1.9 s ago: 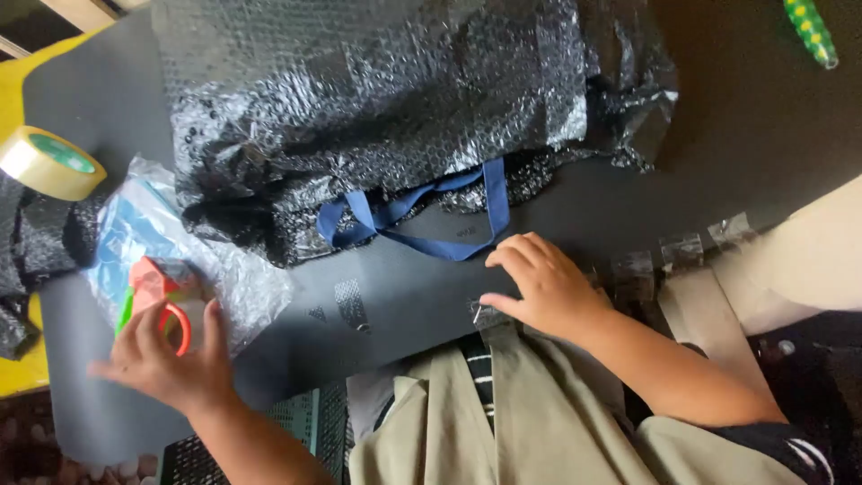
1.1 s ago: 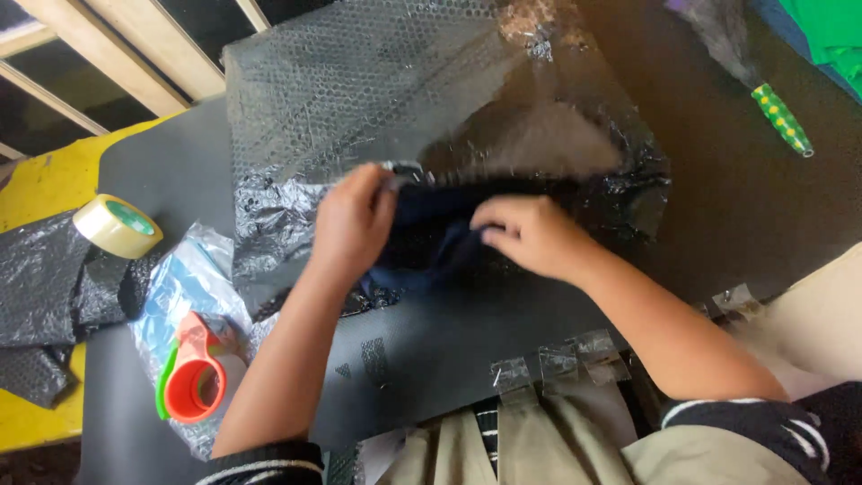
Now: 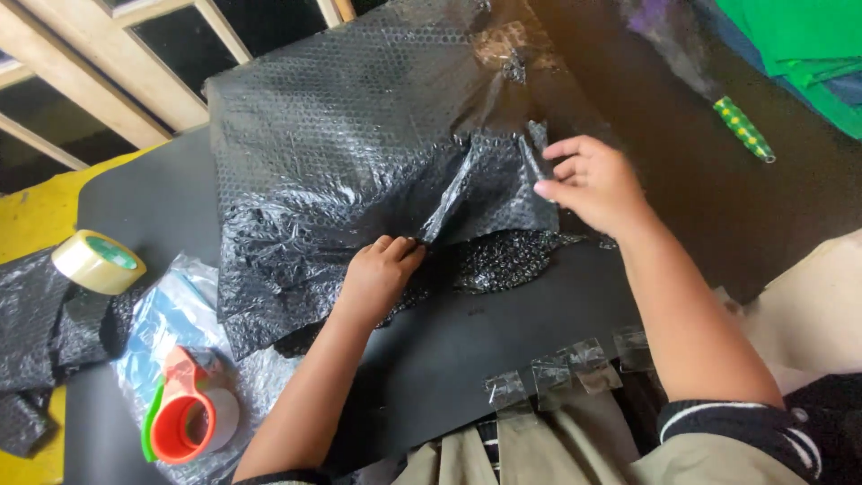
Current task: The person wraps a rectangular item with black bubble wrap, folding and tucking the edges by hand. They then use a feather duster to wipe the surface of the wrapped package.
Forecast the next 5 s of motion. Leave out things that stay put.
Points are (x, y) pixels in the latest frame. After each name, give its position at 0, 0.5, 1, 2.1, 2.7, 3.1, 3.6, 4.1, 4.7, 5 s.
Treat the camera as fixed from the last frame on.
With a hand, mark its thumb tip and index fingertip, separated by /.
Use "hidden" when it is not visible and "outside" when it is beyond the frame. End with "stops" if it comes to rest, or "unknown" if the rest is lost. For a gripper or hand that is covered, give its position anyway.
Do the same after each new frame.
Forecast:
black bubble-wrapped package: (411, 162) (409, 173) (403, 172) (396, 151) (402, 136) (408, 137) (400, 148) (389, 156) (390, 140) (393, 134)
piece of clear tape: (726, 302) (726, 302) (726, 302) (726, 302) (726, 302) (726, 302) (726, 302) (719, 302) (412, 232) (412, 213)
left hand: (410, 262)/(420, 254) (437, 282)/(419, 236) (420, 269)/(419, 260) (396, 254)/(403, 238) (404, 209)/(418, 192) (402, 209)/(419, 193) (405, 199)/(421, 187) stops
right hand: (542, 193)/(549, 150) (554, 187)/(549, 183) (449, 266)/(456, 223) (441, 171)/(439, 174) (439, 185)/(453, 157) (446, 189)/(450, 165) (794, 332)/(799, 338) (746, 311)/(752, 316) (418, 241)/(419, 229) (425, 209)/(423, 198)

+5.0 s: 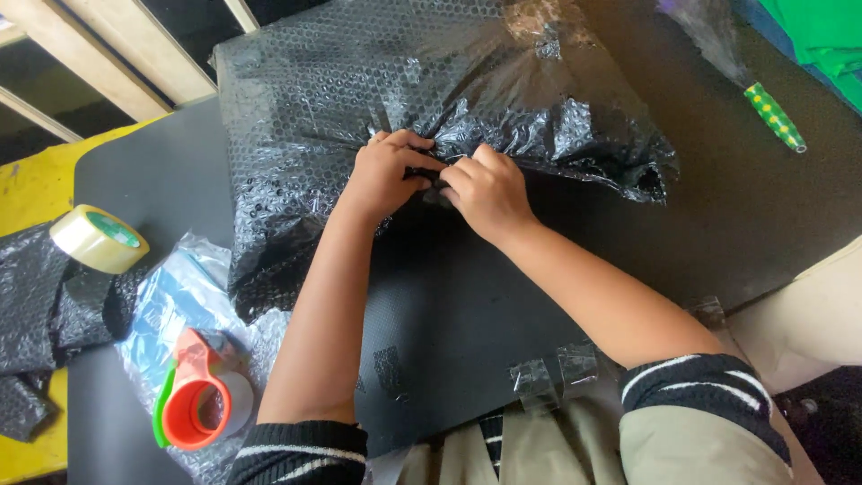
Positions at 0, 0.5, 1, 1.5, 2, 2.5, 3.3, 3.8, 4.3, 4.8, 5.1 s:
black bubble-wrapped package: (424, 108) (419, 109) (415, 107) (423, 124) (430, 134) (433, 129) (429, 121) (427, 112) (426, 125) (403, 137) (399, 148)
left hand: (428, 183)/(440, 167) (427, 180)/(441, 167) (414, 189)/(407, 157) (261, 207)/(231, 204) (330, 301)/(303, 278) (358, 348)/(338, 334) (364, 294)/(357, 277) (326, 265)/(319, 274) (314, 257)/(315, 258) stops
right hand: (449, 191)/(449, 179) (440, 196)/(438, 186) (431, 186)/(433, 169) (490, 179)/(481, 151) (464, 293)/(449, 284) (406, 275)/(406, 287) (357, 251)/(383, 261) (352, 257)/(354, 208) (613, 204)/(622, 185) (740, 344)/(716, 337) (719, 317)/(725, 318)

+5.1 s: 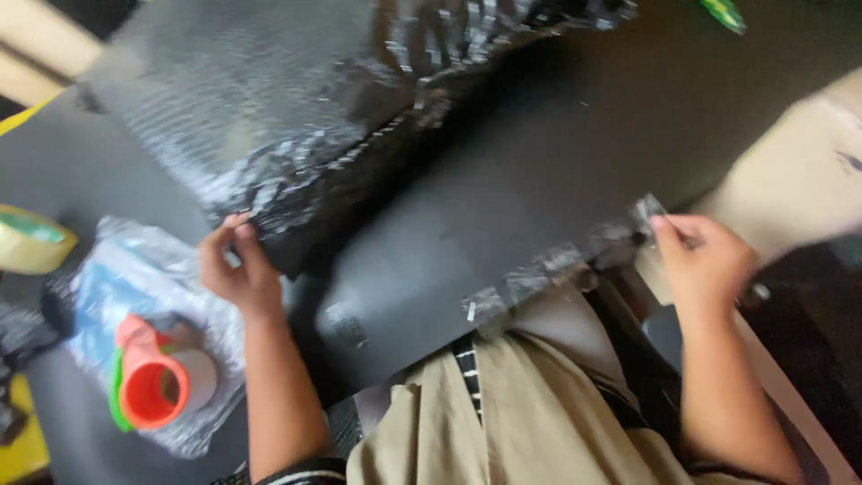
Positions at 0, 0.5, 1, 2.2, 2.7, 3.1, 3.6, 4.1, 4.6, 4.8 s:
black bubble-wrapped package: (303, 88) (315, 51) (305, 35) (316, 36) (319, 68) (317, 77) (323, 64) (325, 67) (325, 58) (322, 56)
piece of clear tape: (651, 213) (294, 244) hidden hidden hidden hidden hidden hidden hidden hidden
left hand: (237, 227)/(236, 226) (234, 226)/(237, 230) (237, 223)/(234, 228) (306, 221)/(268, 197) (257, 236)/(191, 203) (394, 225)/(422, 200) (448, 215)/(455, 205) (458, 206)/(454, 210) (466, 182)/(462, 166) (348, 190)/(314, 142)
right hand: (661, 218)/(668, 218) (309, 236)/(308, 214) (187, 177)/(157, 175) outside (525, 81)/(546, 74) (569, 214)/(559, 199) (509, 211)/(492, 199) (470, 237)/(467, 208) (477, 171)/(480, 168) (473, 168)/(478, 146)

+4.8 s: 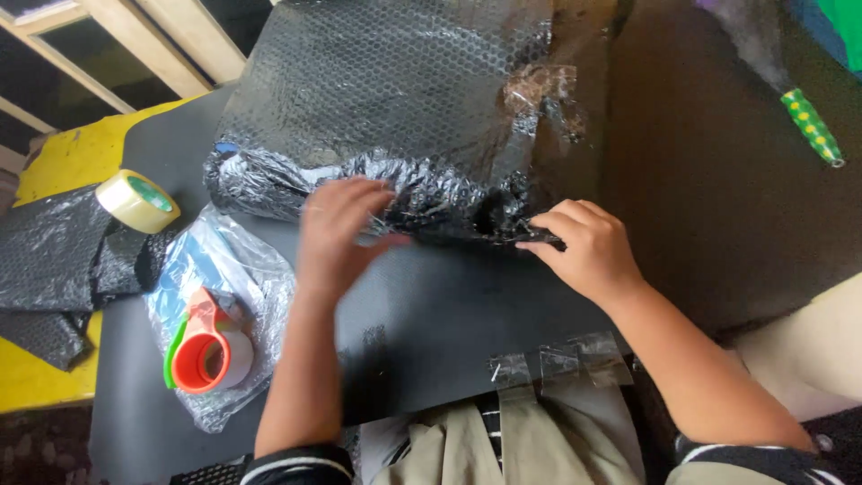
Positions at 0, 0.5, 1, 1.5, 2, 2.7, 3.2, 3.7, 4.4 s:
black bubble-wrapped package: (418, 121) (416, 117) (413, 118) (411, 130) (418, 139) (420, 126) (432, 124) (401, 126) (390, 109)
piece of clear tape: (649, 346) (649, 346) (649, 346) (649, 346) (649, 346) (649, 346) (649, 346) (614, 354) hidden
left hand: (409, 236)/(392, 193) (379, 189)/(359, 187) (512, 234)/(513, 197) (511, 232)/(509, 203) (436, 255)/(395, 199) (531, 221)/(532, 214) (528, 215)/(531, 210) (517, 223)/(497, 188) (506, 223)/(475, 187)
right hand: (526, 242)/(534, 224) (532, 232)/(560, 198) (526, 234)/(553, 199) (525, 221)/(520, 203) (526, 219)/(521, 203) (593, 206)/(593, 154) (679, 389)/(647, 364) (637, 370)/(642, 370) (484, 226)/(486, 201)

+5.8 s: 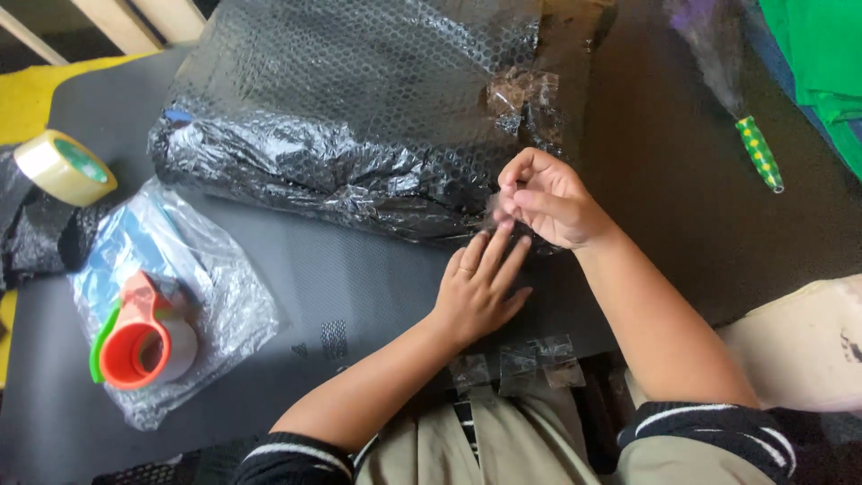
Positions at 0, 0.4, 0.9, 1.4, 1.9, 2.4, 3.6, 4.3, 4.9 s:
black bubble-wrapped package: (377, 115) (378, 115) (377, 115) (368, 118) (369, 122) (365, 123) (389, 108) (371, 153) (396, 166)
piece of clear tape: (498, 210) (453, 226) (459, 216) (456, 225) (459, 216) (456, 223) hidden hidden hidden
left hand: (527, 284)/(529, 242) (549, 299)/(534, 240) (547, 302)/(535, 243) (542, 295)/(531, 239) (548, 285)/(534, 234) (543, 299)/(524, 241) (484, 232)/(489, 193) (403, 332)/(330, 295) (196, 262)/(69, 254)
right hand: (514, 196)/(507, 182) (457, 233)/(457, 211) (460, 209)/(464, 200) (457, 221)/(457, 209) (464, 231)/(468, 236) (456, 220)/(451, 197) (537, 262)/(563, 208) (532, 94)/(556, 32) (431, 413)/(423, 317)

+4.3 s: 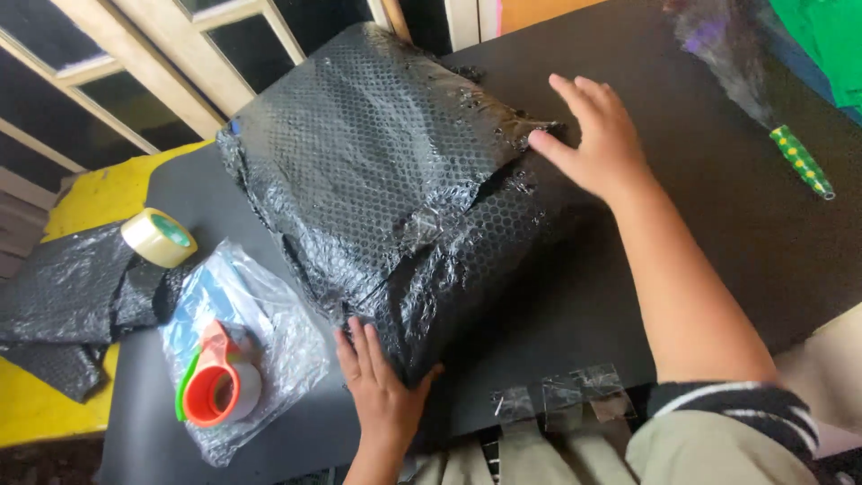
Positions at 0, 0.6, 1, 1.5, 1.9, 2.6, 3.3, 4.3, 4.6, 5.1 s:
black bubble-wrapped package: (397, 202) (421, 211) (445, 200) (438, 188) (433, 191) (436, 198) (435, 187) (435, 190) (433, 192) (444, 198)
left hand: (440, 364)/(369, 331) (258, 309)/(164, 308) (349, 319)/(326, 286) (355, 327)/(320, 297) (452, 315)/(431, 272) (456, 320)/(444, 287) (430, 277)/(423, 285) (415, 256)/(411, 253) (433, 273)/(422, 266) (447, 294)/(423, 254)
right hand: (536, 134)/(552, 79) (466, 440)/(454, 348) (627, 207)/(656, 132) (596, 228)/(596, 192) (461, 278)/(462, 263) (492, 311)/(486, 276) (469, 285)/(460, 268) (456, 244)/(461, 225) (454, 244)/(470, 214) (467, 231)/(480, 217)

